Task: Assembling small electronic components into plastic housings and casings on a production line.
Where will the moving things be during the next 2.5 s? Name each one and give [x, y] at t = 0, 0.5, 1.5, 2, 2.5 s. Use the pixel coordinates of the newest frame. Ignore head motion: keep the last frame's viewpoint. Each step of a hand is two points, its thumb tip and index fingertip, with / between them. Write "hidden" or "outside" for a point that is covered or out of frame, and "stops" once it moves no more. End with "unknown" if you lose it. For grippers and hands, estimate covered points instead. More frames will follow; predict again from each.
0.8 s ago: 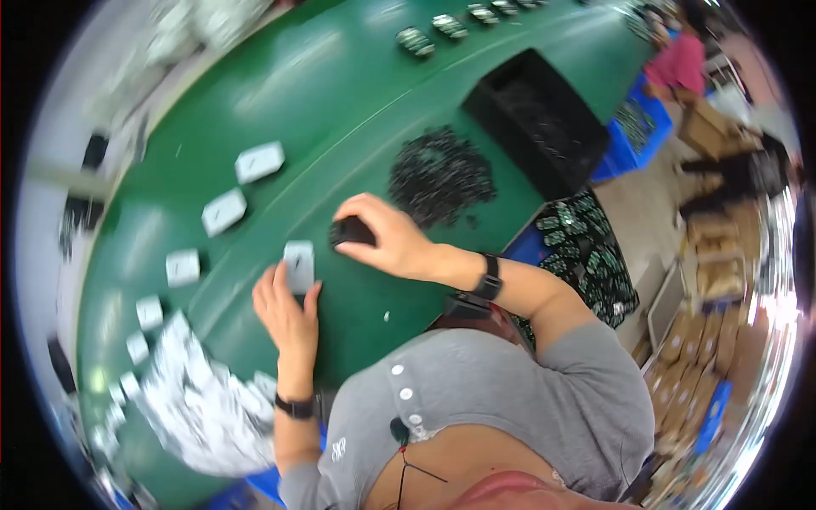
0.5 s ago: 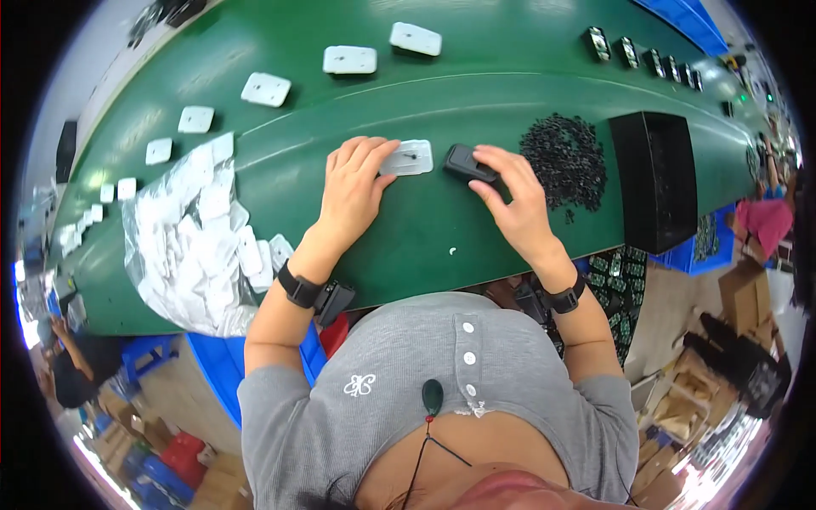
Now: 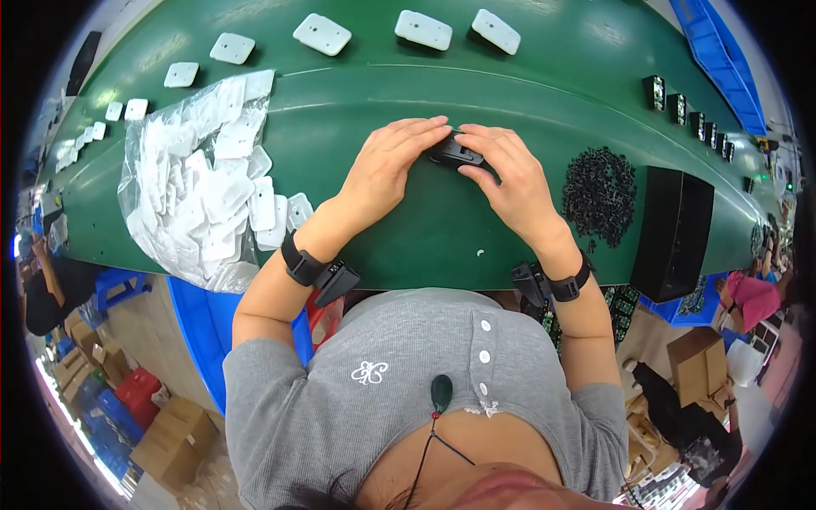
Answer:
white plastic cover plate: hidden hidden [593, 52] [577, 42] [577, 42]
black plastic housing: [455, 150] [483, 154] [548, 72] [568, 48] [566, 48]
left hand: [411, 153]/[444, 127] [444, 176]/[455, 134] [378, 239]/[381, 223] [371, 231]/[373, 219] [367, 220]/[370, 212]
right hand: [469, 167]/[465, 138] [482, 163]/[468, 135] [595, 49]/[591, 34] [577, 39]/[569, 28] [594, 13]/outside

